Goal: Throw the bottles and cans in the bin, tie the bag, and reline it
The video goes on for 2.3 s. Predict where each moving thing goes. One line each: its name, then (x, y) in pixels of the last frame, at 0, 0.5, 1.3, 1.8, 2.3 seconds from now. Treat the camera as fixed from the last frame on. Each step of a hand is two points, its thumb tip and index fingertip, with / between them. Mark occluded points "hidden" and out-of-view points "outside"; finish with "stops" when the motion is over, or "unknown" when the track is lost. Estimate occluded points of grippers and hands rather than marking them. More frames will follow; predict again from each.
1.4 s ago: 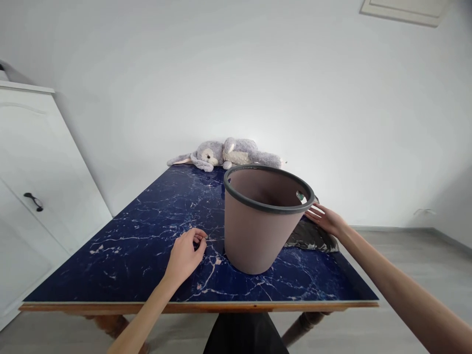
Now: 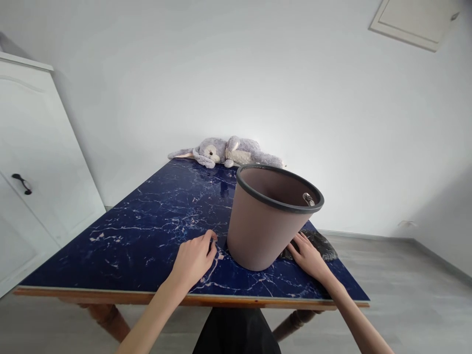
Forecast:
right hand: (285, 241)/(280, 234) (286, 241)/(281, 233) (286, 240)/(281, 232) (286, 241)/(281, 233) (289, 251)/(286, 241)

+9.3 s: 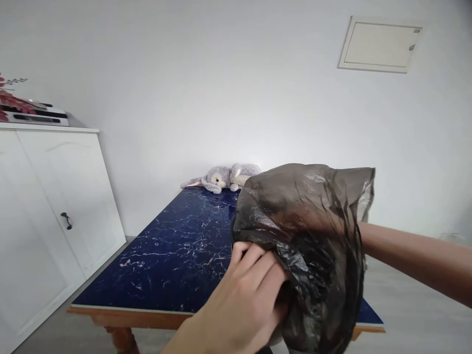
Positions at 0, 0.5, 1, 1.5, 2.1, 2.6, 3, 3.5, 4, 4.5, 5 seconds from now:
mauve plastic waste bin: (284, 295) (278, 296) (253, 262) (253, 262) (253, 262) (253, 262) (253, 260) (282, 258) (331, 250) stops
black bin liner: (306, 246) (295, 259) (280, 218) (276, 220) (257, 241) (257, 238) (256, 239) (290, 238) (342, 232) (319, 232) (319, 232)
left hand: (281, 291)/(285, 294) (293, 297)/(291, 282) (257, 255)/(285, 255) (218, 212)/(229, 225) (200, 232)/(211, 225) (250, 274)/(217, 218) (238, 289)/(213, 231) (191, 243)/(187, 241) (196, 251)/(190, 247) (202, 253)/(198, 251) (211, 260)/(211, 261)

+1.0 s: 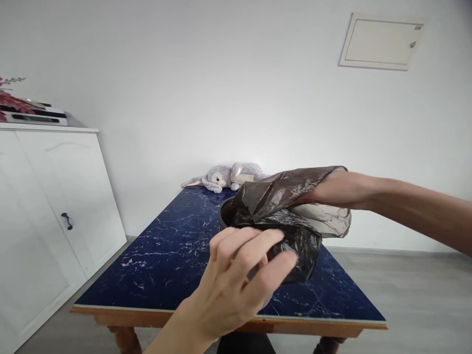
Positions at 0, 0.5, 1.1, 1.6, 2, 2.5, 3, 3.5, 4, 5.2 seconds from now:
mauve plastic waste bin: (254, 246) (254, 246) (254, 246) (257, 259) (257, 258) (284, 256) (332, 248) stops
black bin liner: (284, 216) (279, 219) (259, 240) (260, 237) (259, 238) (292, 237) (344, 230) (323, 230) stops
left hand: (262, 253)/(290, 253) (221, 211)/(232, 224) (202, 231)/(213, 224) (253, 273)/(219, 217) (241, 288)/(215, 230) (192, 243)/(189, 240) (198, 250)/(192, 246) (204, 252)/(200, 250) (213, 259)/(213, 260) (213, 259)/(212, 260)
right hand: (281, 201)/(272, 196) (269, 185)/(268, 187) (273, 195)/(265, 213) (284, 209)/(274, 212) (284, 208)/(278, 217) (316, 219)/(305, 198) (377, 211)/(368, 199) (275, 278)/(259, 274) (253, 240)/(249, 242) (256, 244)/(252, 249)

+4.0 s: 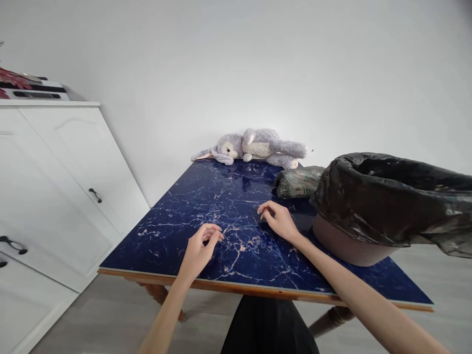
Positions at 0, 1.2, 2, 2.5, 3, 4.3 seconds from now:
right hand: (265, 211)/(259, 213) (268, 215)/(263, 220) (351, 274)/(359, 290) (331, 242)/(330, 250) (301, 225)/(297, 226) (277, 186)/(283, 179)

